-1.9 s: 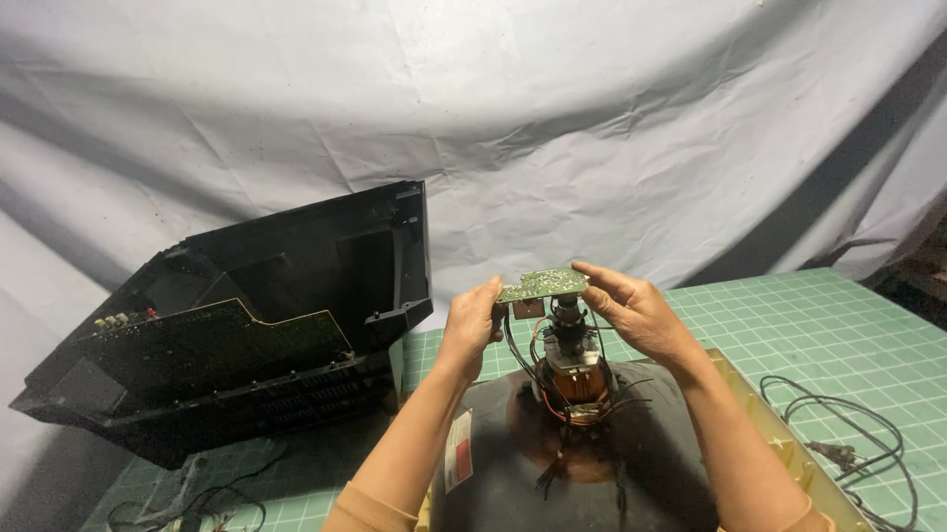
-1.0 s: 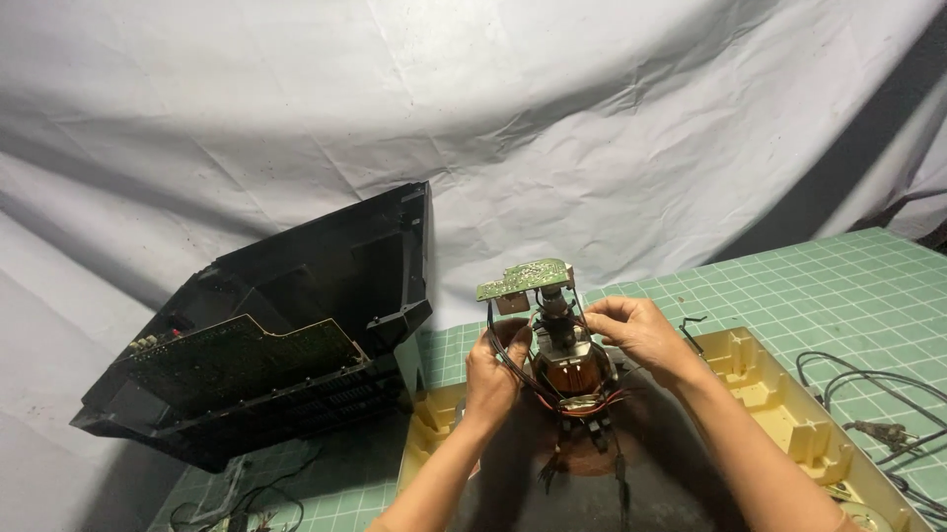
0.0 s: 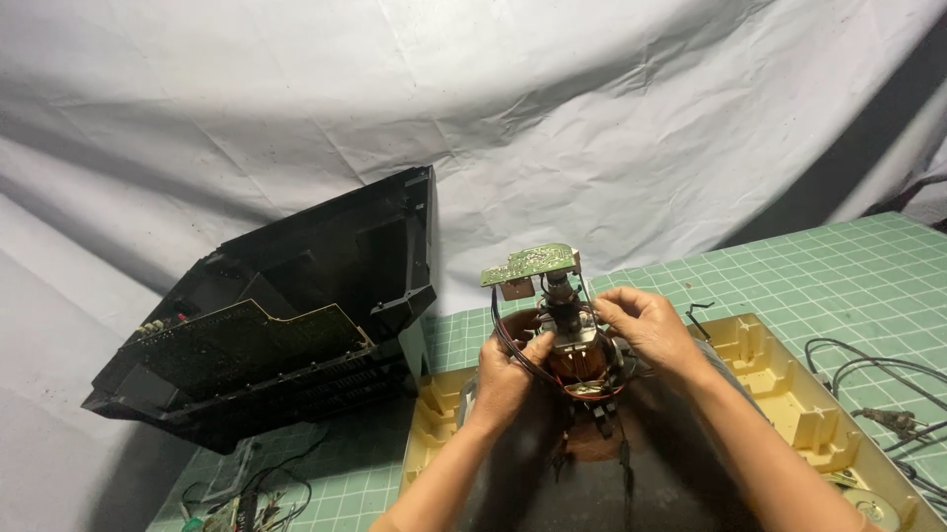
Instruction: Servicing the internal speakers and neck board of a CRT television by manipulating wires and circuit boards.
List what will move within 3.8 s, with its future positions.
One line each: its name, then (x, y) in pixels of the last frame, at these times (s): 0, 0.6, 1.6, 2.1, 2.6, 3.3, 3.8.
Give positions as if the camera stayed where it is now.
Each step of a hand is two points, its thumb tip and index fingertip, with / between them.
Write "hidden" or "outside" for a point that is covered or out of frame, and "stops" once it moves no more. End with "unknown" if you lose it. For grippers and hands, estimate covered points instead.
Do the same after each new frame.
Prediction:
bundle of thin multicolored wires: (586, 390) (576, 384) (591, 369) (592, 377) (574, 403) (521, 332) (506, 305)
thin black lead wire: (601, 328) (587, 341) (587, 341) (587, 341) (587, 341) hidden hidden
left hand: (562, 334)/(547, 314) (551, 401)/(532, 367) (589, 496)/(546, 422) (589, 498)/(547, 422) (540, 412)/(536, 409) (503, 326)/(513, 332) (470, 316)/(479, 316)
right hand: (594, 303)/(591, 301) (588, 351)/(584, 338) (605, 356)/(596, 329) (662, 394)/(633, 346) (632, 432)/(617, 424) (638, 468)/(638, 417) (669, 474)/(664, 434)

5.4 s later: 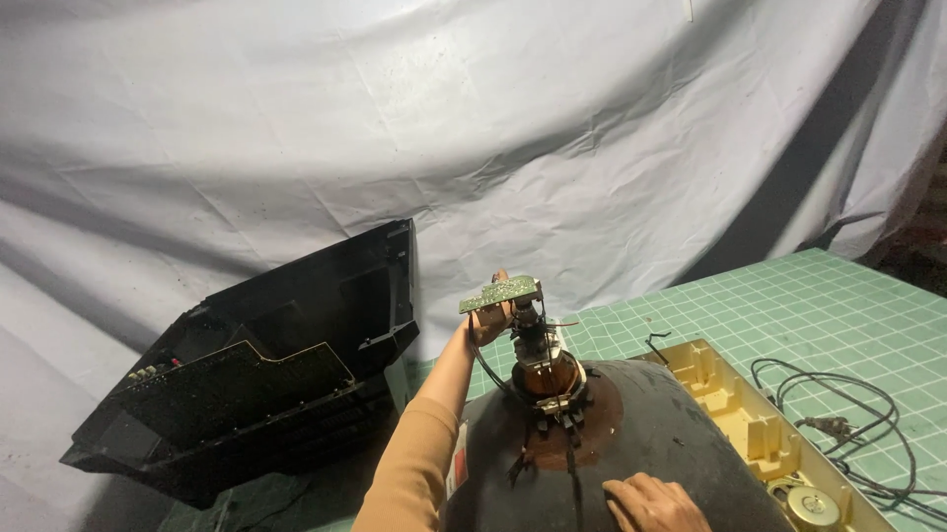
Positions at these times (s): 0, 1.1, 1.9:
bundle of thin multicolored wires: hidden (436, 284) (449, 351)
left hand: (501, 286)/(505, 275) (466, 289)/(460, 258) (459, 355)/(464, 351)
right hand: (612, 504)/(604, 487) (626, 497)/(613, 479) (628, 492)/(619, 479)

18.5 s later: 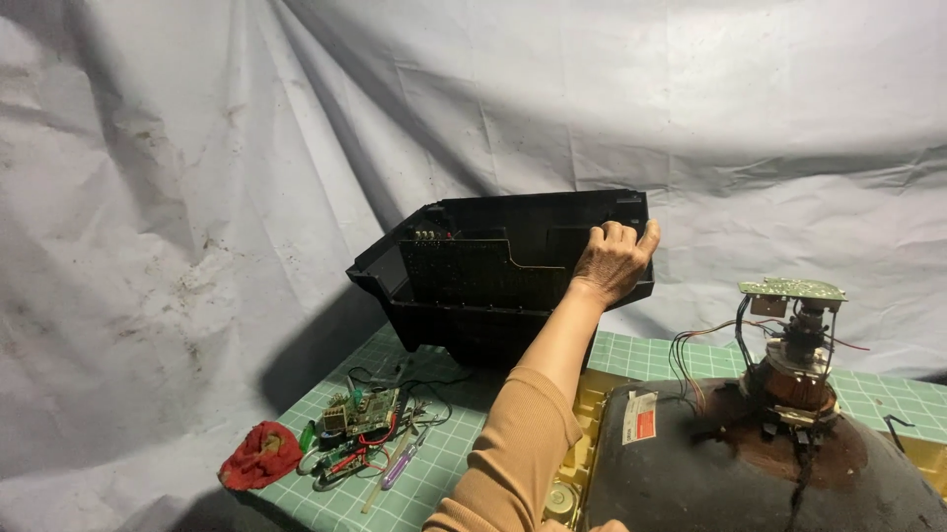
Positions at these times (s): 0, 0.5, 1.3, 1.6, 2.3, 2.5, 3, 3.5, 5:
thin black lead wire: hidden hidden hidden hidden (833, 376) (835, 381) (890, 419) (910, 429) (873, 425)
left hand: (636, 246)/(651, 224) (570, 206)/(572, 210) (732, 475)/(734, 440) (738, 496)/(741, 461) (745, 495)/(744, 464) (745, 497)/(746, 465) (740, 496)/(745, 462) (741, 499)/(744, 464) (749, 496)/(750, 464)

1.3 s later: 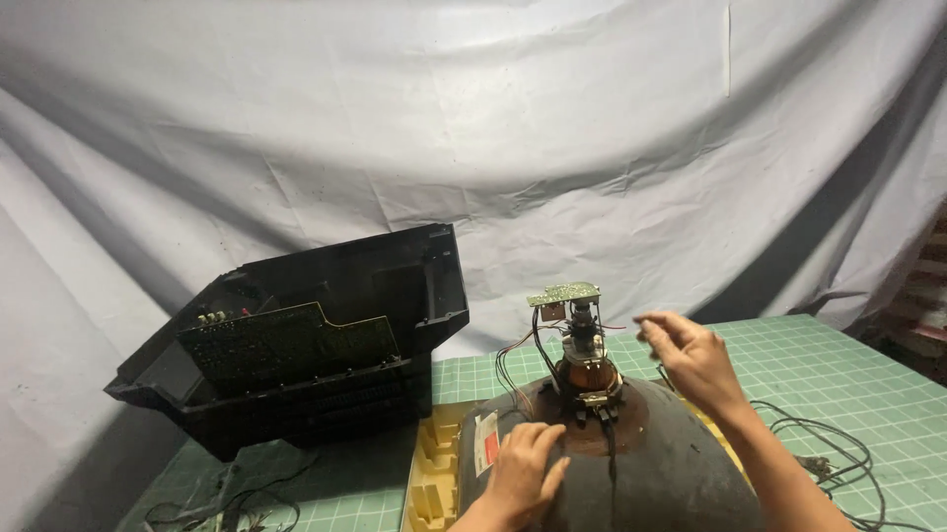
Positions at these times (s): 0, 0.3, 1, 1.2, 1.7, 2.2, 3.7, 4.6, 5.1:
thin black lead wire: hidden hidden (610, 349) (611, 353) (649, 370) (660, 374) (641, 379) stops
left hand: (566, 460)/(560, 428) (576, 475)/(571, 443) (580, 472)/(574, 444) (581, 473)/(575, 444) (576, 475)/(572, 443) (577, 477)/(573, 445) (582, 472)/(577, 443) stops
right hand: (645, 328)/(633, 324) (620, 300)/(613, 289) (605, 306)/(598, 306) (606, 315)/(599, 312) (610, 311)/(607, 310) (610, 312)/(609, 317) (559, 291)/(569, 299) (535, 302)/(567, 306) (533, 297)/(571, 306)

